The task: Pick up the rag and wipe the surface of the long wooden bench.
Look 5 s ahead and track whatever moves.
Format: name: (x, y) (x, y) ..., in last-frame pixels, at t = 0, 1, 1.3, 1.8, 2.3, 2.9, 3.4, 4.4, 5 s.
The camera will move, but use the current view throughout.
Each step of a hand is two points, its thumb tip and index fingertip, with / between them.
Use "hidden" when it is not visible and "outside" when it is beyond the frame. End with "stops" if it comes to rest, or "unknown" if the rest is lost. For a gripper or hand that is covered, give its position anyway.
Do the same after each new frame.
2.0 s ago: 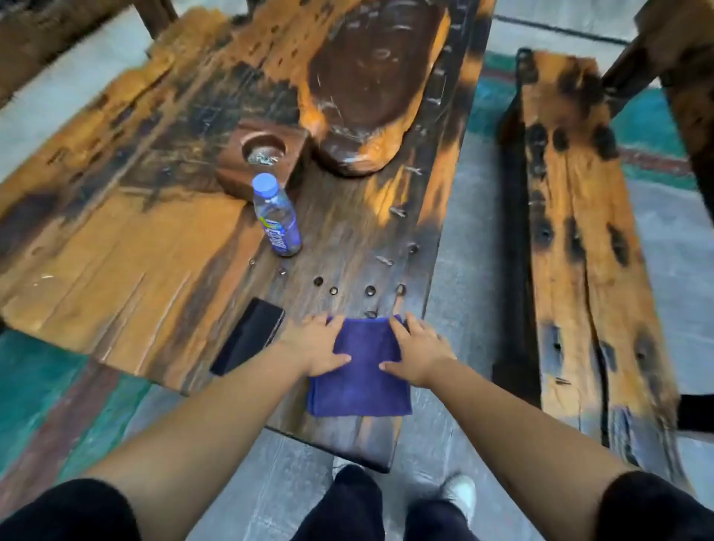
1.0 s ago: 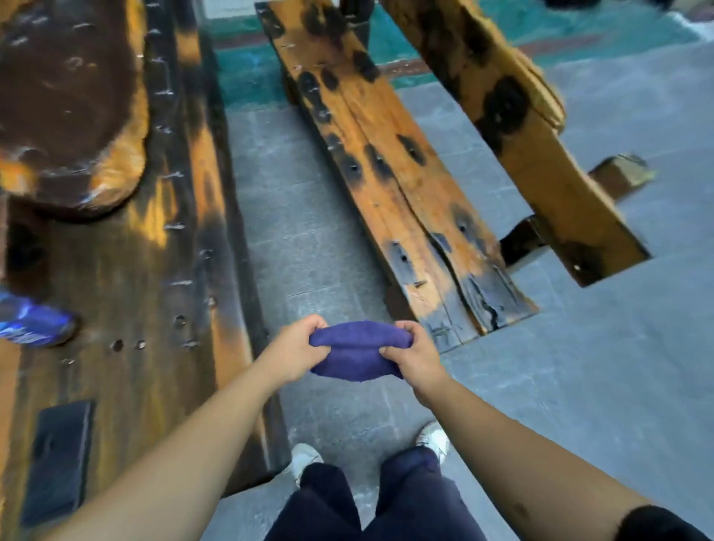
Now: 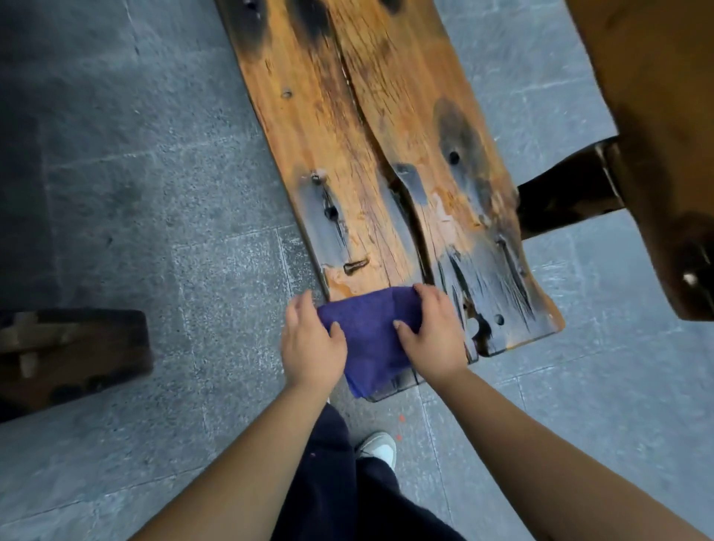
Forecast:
purple cleaning rag: (371, 337) (323, 171) (315, 142) (400, 335) (448, 309) (419, 180) (392, 115) (405, 137) (412, 293)
left hand: (334, 327)/(312, 294) (319, 177)/(302, 145) (313, 153)/(298, 124) (398, 351)/(387, 320) (448, 320)/(443, 289) (419, 182)/(405, 153) (393, 118)/(379, 91) (409, 141)/(394, 113) (408, 306)/(393, 279)
right hand: (399, 322)/(416, 288) (327, 167)/(327, 136) (320, 144)/(321, 111) (408, 338)/(414, 309) (455, 318)/(468, 291) (426, 178)/(425, 146) (399, 112)/(395, 84) (415, 138)/(410, 108) (421, 306)/(421, 276)

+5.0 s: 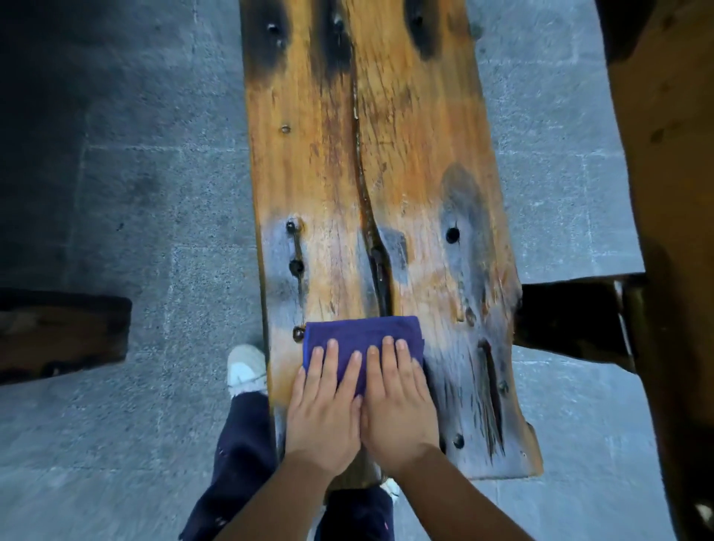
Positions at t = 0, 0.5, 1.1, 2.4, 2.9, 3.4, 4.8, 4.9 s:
purple cleaning rag: (364, 379) (318, 248) (304, 115) (352, 198) (405, 215) (390, 85) outside outside
left hand: (353, 395)/(349, 355) (310, 259)/(305, 221) (298, 124)/(289, 88) (347, 211)/(341, 183) (399, 213)/(394, 192) (384, 79)/(378, 53) outside outside
right hand: (368, 399)/(382, 360) (321, 253)/(330, 218) (306, 119)/(318, 91) (358, 208)/(365, 178) (409, 211)/(425, 196) (391, 79)/(406, 56) outside outside

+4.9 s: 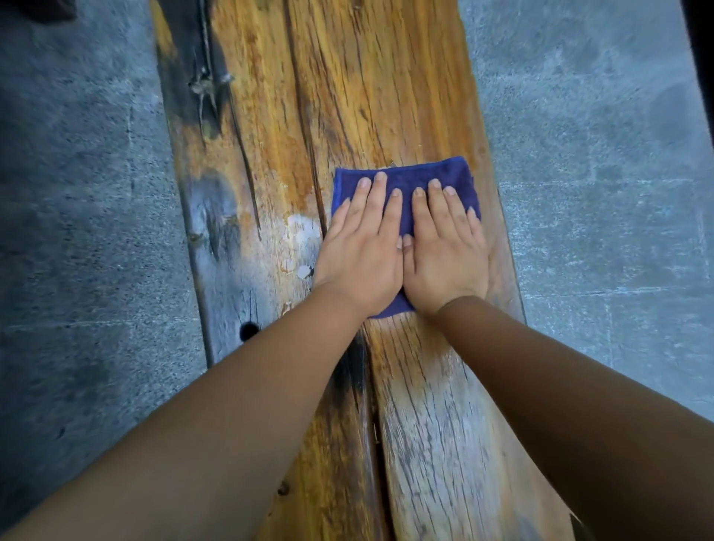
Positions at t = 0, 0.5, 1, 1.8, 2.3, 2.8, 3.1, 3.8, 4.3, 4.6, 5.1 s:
purple cleaning rag: (403, 240) (395, 436) (329, 512) (255, 142) (254, 134) (257, 135) (320, 309) (369, 198) (342, 51) (337, 26) (337, 29)
left hand: (399, 235)/(386, 190) (383, 436)/(375, 385) (317, 522)/(284, 472) (244, 142)/(215, 104) (247, 140)/(225, 96) (248, 141)/(237, 100) (315, 321)/(298, 276) (362, 199)/(349, 155) (336, 48)/(321, 13) (332, 24)/outside (336, 37)/(321, 0)
right hand: (409, 233)/(423, 192) (400, 442)/(415, 393) (334, 516)/(340, 460) (257, 138)/(269, 98) (257, 131)/(268, 99) (259, 134)/(265, 94) (325, 317)/(332, 272) (371, 196)/(383, 155) (343, 47)/(350, 20) (342, 20)/(349, 2) (339, 17)/outside

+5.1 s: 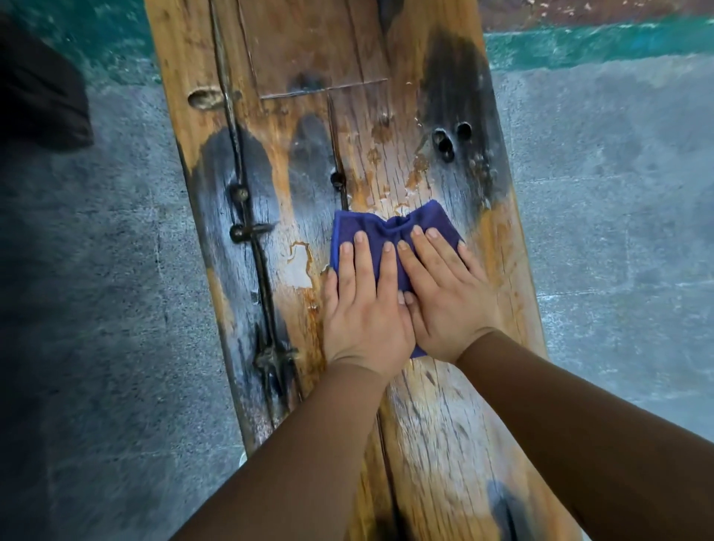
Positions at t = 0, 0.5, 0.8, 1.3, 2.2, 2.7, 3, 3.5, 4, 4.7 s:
purple cleaning rag: (399, 284) (403, 291) (406, 385) (355, 438) (257, 119) (257, 117) (256, 118) (258, 124) (398, 341) (379, 129)
left hand: (398, 292)/(380, 246) (401, 300)/(382, 251) (400, 392)/(384, 343) (349, 451)/(330, 402) (249, 123)/(226, 77) (250, 122)/(229, 79) (250, 128)/(234, 85) (253, 135)/(235, 90) (392, 350)/(378, 306) (373, 124)/(356, 81)
right hand: (404, 284)/(406, 243) (408, 299)/(409, 252) (412, 394)/(417, 347) (359, 448)/(363, 391) (260, 115)/(265, 68) (258, 115)/(266, 76) (263, 113)/(270, 81) (264, 126)/(270, 84) (404, 346)/(409, 310) (387, 122)/(390, 82)

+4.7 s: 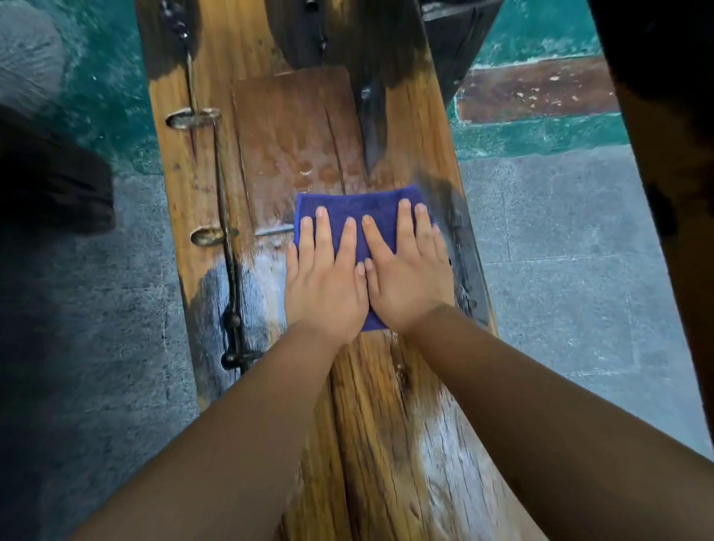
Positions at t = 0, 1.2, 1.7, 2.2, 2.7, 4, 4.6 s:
purple cleaning rag: (364, 261) (322, 103) (325, 104) (323, 104) (269, 258) outside outside
left hand: (357, 260)/(343, 219) (319, 97)/(309, 63) (318, 101)/(309, 69) (318, 102)/(310, 67) (260, 267)/(249, 227) outside outside
right hand: (371, 258)/(375, 218) (329, 99)/(339, 74) (331, 102)/(338, 80) (329, 99)/(338, 75) (273, 267)/(284, 226) outside outside

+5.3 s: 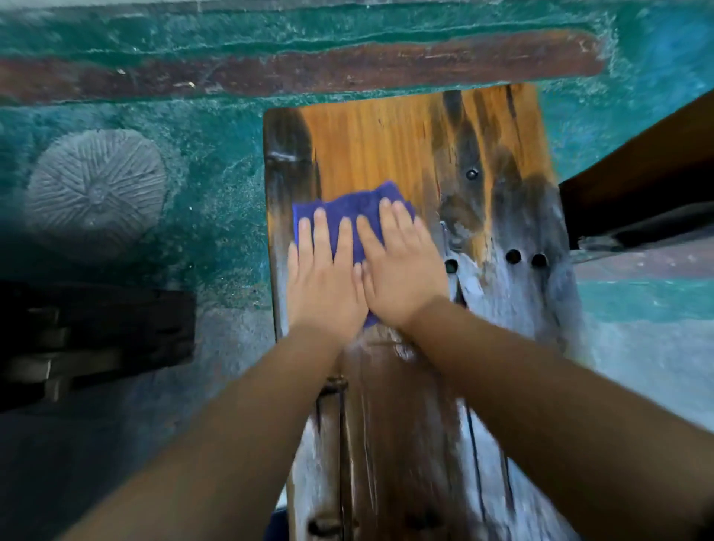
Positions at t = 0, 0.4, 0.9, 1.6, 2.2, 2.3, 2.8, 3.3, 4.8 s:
purple cleaning rag: (357, 259) (455, 440) (452, 238) (459, 127) (457, 127) (441, 145) (326, 298) (308, 141) (308, 129)
left hand: (354, 263)/(340, 221) (451, 451)/(432, 393) (448, 236)/(434, 196) (457, 117)/(447, 82) (456, 119)/(446, 83) (437, 143)/(429, 103) (317, 299)/(307, 264) (304, 137)/(293, 106) (302, 145)/(279, 95)
right hand: (364, 260)/(369, 218) (463, 442)/(471, 395) (459, 236)/(470, 193) (468, 116)/(477, 83) (463, 118)/(473, 88) (445, 142)/(456, 110) (330, 296)/(338, 258) (313, 135)/(319, 104) (321, 126)/(341, 96)

